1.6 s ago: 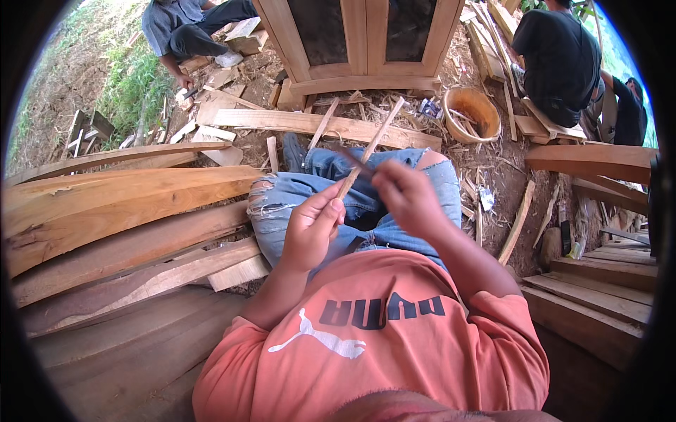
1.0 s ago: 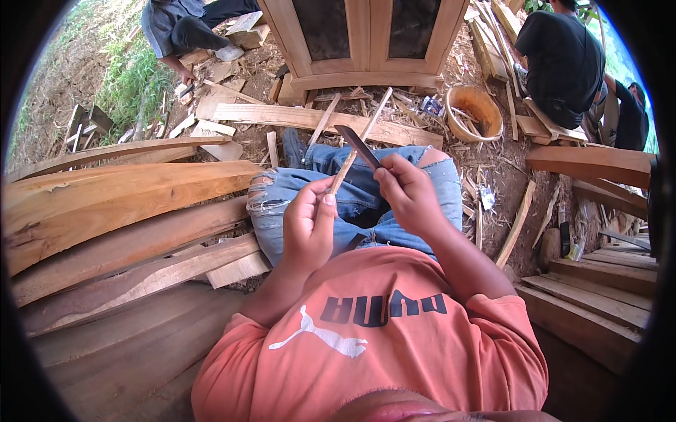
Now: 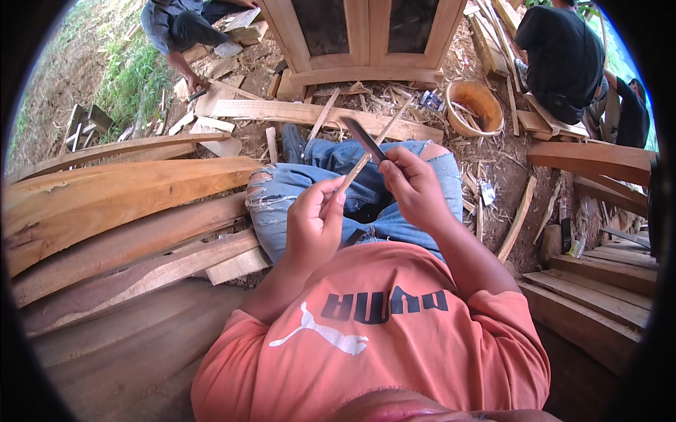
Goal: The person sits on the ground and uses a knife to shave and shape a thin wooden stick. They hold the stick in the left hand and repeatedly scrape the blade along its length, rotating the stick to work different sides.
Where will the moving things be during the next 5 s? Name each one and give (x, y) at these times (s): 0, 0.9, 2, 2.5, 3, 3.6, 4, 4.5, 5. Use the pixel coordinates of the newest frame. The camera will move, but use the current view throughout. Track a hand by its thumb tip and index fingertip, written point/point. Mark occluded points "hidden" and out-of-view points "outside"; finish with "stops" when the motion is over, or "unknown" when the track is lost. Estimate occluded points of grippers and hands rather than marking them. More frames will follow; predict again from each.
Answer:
knife: (377, 154) (389, 131) (404, 127) (393, 141) (370, 170) (376, 162) (389, 149) (373, 167) (368, 172)
left hand: (341, 196)/(341, 182) (340, 190)/(340, 176) (342, 197)/(342, 184) (341, 191)/(344, 175) (342, 197)/(348, 179) (341, 197)/(352, 181) stops
right hand: (385, 163)/(383, 168) (392, 149)/(390, 152) (397, 153)/(393, 157) (399, 155)/(403, 152) (371, 178)/(390, 174) (379, 162)/(402, 160) (381, 167)/(406, 167) (372, 179)/(397, 176) (370, 175)/(397, 171)

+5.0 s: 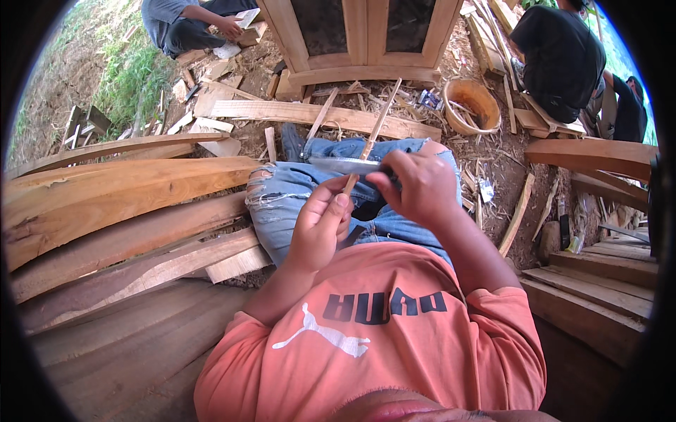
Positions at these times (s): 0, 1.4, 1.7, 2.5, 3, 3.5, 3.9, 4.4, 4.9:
knife: (371, 167) (385, 136) (376, 147) (377, 148) (377, 150) (388, 134) (368, 161) (383, 139) (382, 140)
right hand: (373, 169)/(399, 165) (403, 138)/(403, 151) (393, 148)/(393, 165) (391, 152)/(393, 166) (394, 149)/(396, 164) (394, 149)/(397, 162) (384, 158)/(388, 169) (388, 155)/(389, 166) (390, 153)/(394, 164)

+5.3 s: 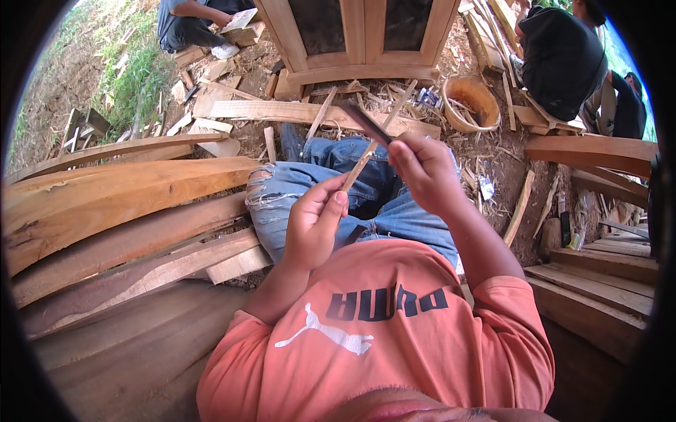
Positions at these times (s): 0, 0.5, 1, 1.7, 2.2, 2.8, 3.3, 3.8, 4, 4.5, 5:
knife: (381, 137) (369, 165) (375, 166) (384, 155) (372, 170) (371, 174) (371, 175) (379, 168) (372, 188) (373, 186) (375, 180)
left hand: (343, 192)/(351, 174) (343, 192)/(349, 172) (350, 195)/(355, 176) (350, 198)/(355, 179) (348, 196)/(354, 179) (344, 199)/(353, 185) (344, 193)/(351, 187) (352, 197)/(356, 181) stops
right hand: (389, 152)/(392, 166) (378, 173)/(389, 168) (371, 177)/(393, 169) (382, 167)/(406, 164) (370, 182)/(393, 175) (371, 182)/(396, 176) (368, 185)/(393, 177) (373, 182)/(404, 181) (367, 191)/(398, 186) (371, 184)/(401, 185) (371, 184)/(403, 187)

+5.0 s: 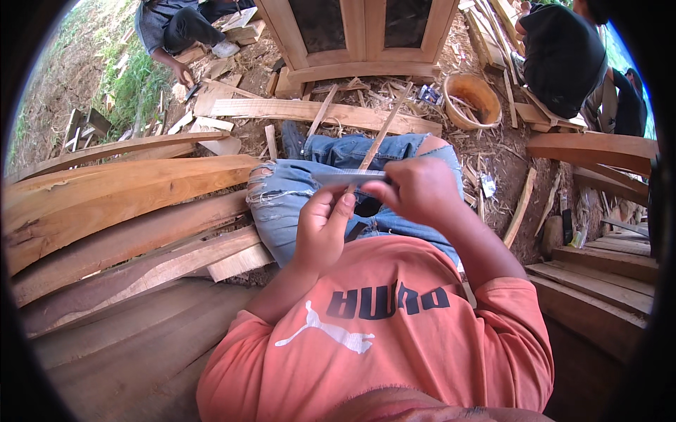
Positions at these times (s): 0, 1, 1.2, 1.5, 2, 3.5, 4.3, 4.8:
knife: (375, 176) (398, 125) (398, 125) (383, 146) (378, 155) (398, 132) (391, 149) (424, 114)
right hand: (371, 180)/(404, 183) (405, 137)/(401, 145) (404, 135)/(402, 141) (400, 142)/(399, 149) (394, 154)/(394, 156) (397, 153)/(398, 158) (394, 156)/(395, 161) (423, 133)/(418, 145)

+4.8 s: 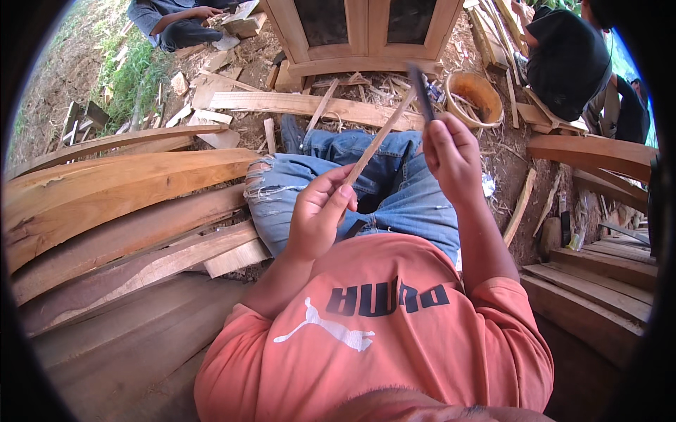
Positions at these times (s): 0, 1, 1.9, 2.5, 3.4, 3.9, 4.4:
thin wooden stick: (376, 141) (369, 128) (392, 161) (387, 134) (379, 129) (377, 134) (376, 140)
knife: (428, 112) (395, 154) (401, 181) (421, 140) (371, 178) (377, 169) (400, 142)
left hand: (346, 189)/(354, 168) (373, 192)/(365, 162) (356, 198)/(362, 197) (365, 194)/(379, 204) (356, 187)/(367, 184) (360, 188)/(369, 183) (360, 193)/(367, 190)
right hand: (427, 131)/(420, 143) (371, 170)/(370, 165) (425, 165)/(415, 154) (403, 154)/(405, 149) (374, 184)/(387, 173) (372, 181)/(390, 177) (389, 157)/(408, 159)

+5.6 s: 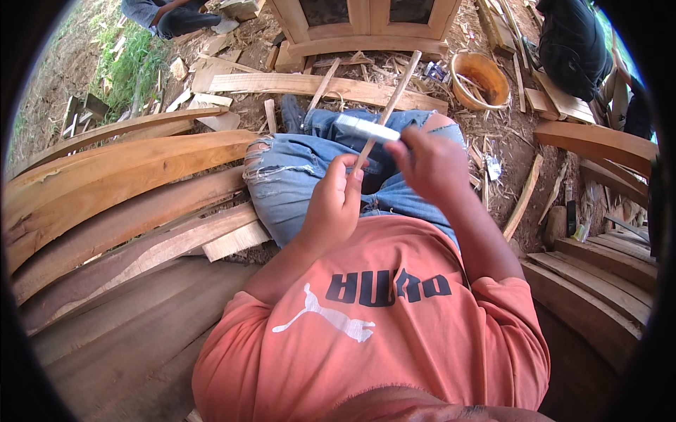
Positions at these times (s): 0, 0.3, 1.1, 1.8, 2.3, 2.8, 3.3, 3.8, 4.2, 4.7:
thin wooden stick: (386, 115) (381, 118) (380, 114) (379, 105) (381, 111) (384, 113) (381, 108) (381, 108) (377, 105) (374, 103)
knife: (391, 135) (403, 118) (420, 101) (389, 134) (378, 156) (379, 155) (431, 100) (377, 157) (376, 157) (381, 151)
left hand: (359, 173)/(361, 166) (355, 175)/(360, 170) (353, 174)/(364, 172) (349, 163)/(364, 163) (350, 171)/(364, 171) (355, 177)/(360, 172) (350, 171)/(362, 170) stops
right hand: (387, 148)/(407, 151) (399, 132)/(419, 137) (410, 120)/(429, 127) (389, 137)/(411, 140) (378, 159)/(406, 161) (384, 153)/(409, 157) (428, 109)/(443, 117) (377, 168)/(396, 159) (378, 169)/(394, 158) (386, 168)/(400, 150)

